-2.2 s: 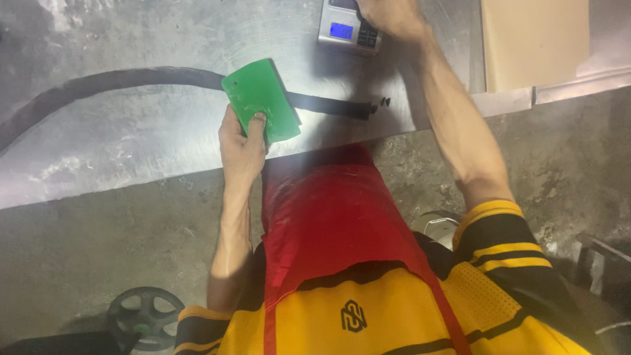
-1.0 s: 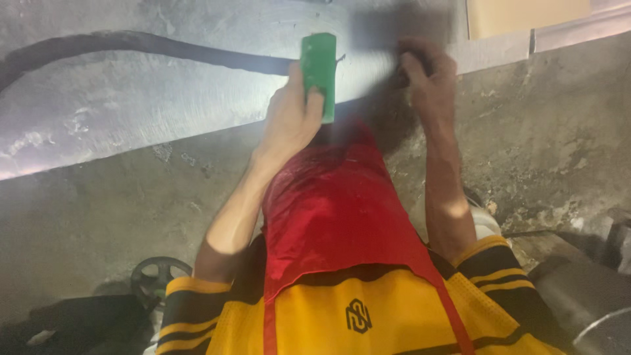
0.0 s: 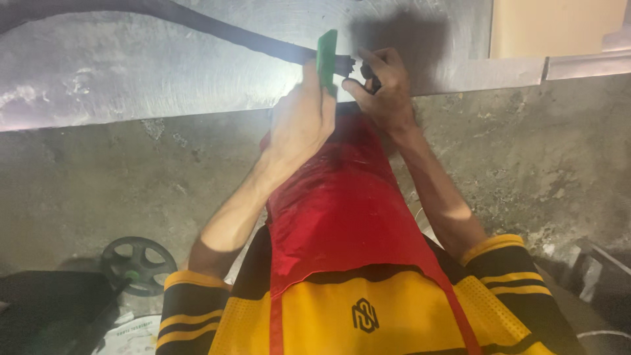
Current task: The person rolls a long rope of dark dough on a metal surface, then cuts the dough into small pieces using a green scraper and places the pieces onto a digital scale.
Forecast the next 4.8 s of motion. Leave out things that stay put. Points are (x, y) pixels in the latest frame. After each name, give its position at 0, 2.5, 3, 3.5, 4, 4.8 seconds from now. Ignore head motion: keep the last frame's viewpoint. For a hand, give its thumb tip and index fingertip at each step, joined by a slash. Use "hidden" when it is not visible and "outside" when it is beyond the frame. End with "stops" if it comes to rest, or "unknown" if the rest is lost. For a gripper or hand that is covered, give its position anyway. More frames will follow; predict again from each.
green plastic scraper: (327, 61) (320, 92) (337, 110) (258, 106) (330, 68) (369, 43)
dark dough lump: (370, 75) hidden (407, 10) hidden hidden hidden
dark dough lump: hidden hidden hidden hidden (415, 56) (401, 56)
left hand: (327, 89)/(319, 65) (314, 104)/(318, 91) (331, 119)/(332, 106) (254, 118)/(255, 104) (328, 92)/(320, 81) (366, 71)/(354, 56)

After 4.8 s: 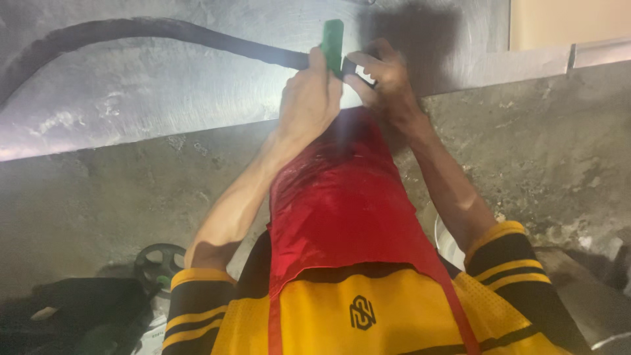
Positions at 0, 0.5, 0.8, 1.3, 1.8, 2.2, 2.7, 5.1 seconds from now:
green plastic scraper: (332, 47) (319, 54) (320, 54) (301, 57) (319, 54) (308, 57) (294, 55) (276, 89)
dark dough lump: (373, 54) (397, 51) (397, 49) (390, 47) (398, 54) (400, 54) (407, 52) outside
left hand: (334, 75)/(320, 62) (324, 82)/(311, 79) (325, 87)/(314, 84) (305, 86)/(293, 80) (318, 79)/(309, 72) (311, 89)/(299, 85) (301, 89)/(290, 83) (276, 111)/(279, 102)
right hand: (349, 77)/(350, 58) (412, 35)/(388, 42) (402, 50)/(388, 39) (389, 53)/(386, 34) (398, 48)/(391, 39) (410, 37)/(397, 36) (411, 43)/(406, 27) (402, 38)/(403, 16)

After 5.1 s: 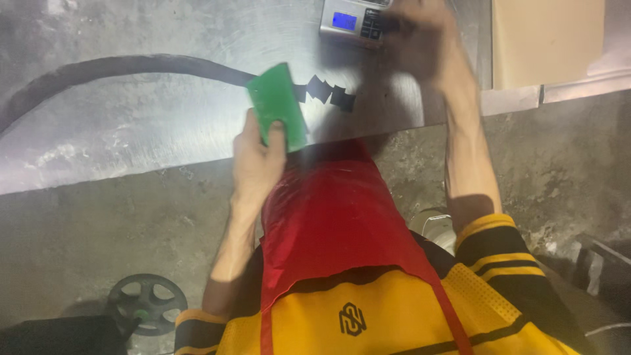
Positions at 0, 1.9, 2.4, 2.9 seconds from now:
green plastic scraper: (277, 106) (258, 98) (269, 95) (268, 98)
left hand: (277, 125)/(279, 117) (253, 109)/(255, 94) (264, 107)/(266, 93) (263, 110)/(268, 98)

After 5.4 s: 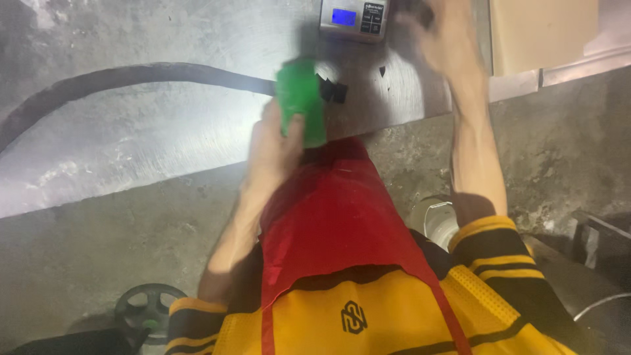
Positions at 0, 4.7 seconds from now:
green plastic scraper: (301, 102) (286, 99)
left hand: (296, 117)/(296, 104) (288, 115)/(281, 109)

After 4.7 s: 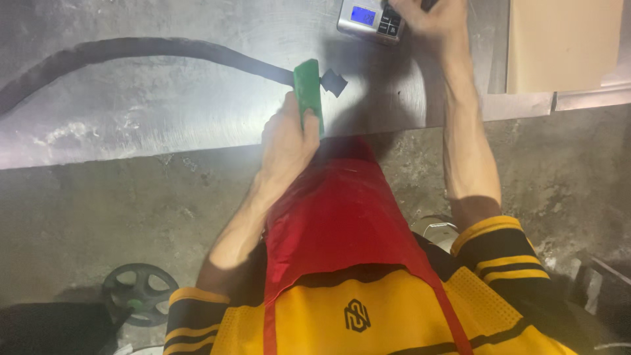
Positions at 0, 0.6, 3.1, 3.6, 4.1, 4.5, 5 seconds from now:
green plastic scraper: (309, 94) (281, 91) (273, 96) (261, 114) (283, 102) (294, 93) (250, 99)
small dark dough piece: (334, 83) (335, 96) hidden hidden hidden hidden hidden
dark dough chunk: hidden (405, 62) (405, 62) (405, 62) (399, 67) (373, 68) (333, 84)
left hand: (309, 110)/(302, 103) (276, 110)/(269, 97) (269, 108)/(275, 99) (269, 114)/(275, 102) (275, 117)/(281, 103) (287, 109)/(294, 92) (244, 116)/(251, 105)
right hand: (391, 7)/outside (335, 100)/(334, 95) unknown

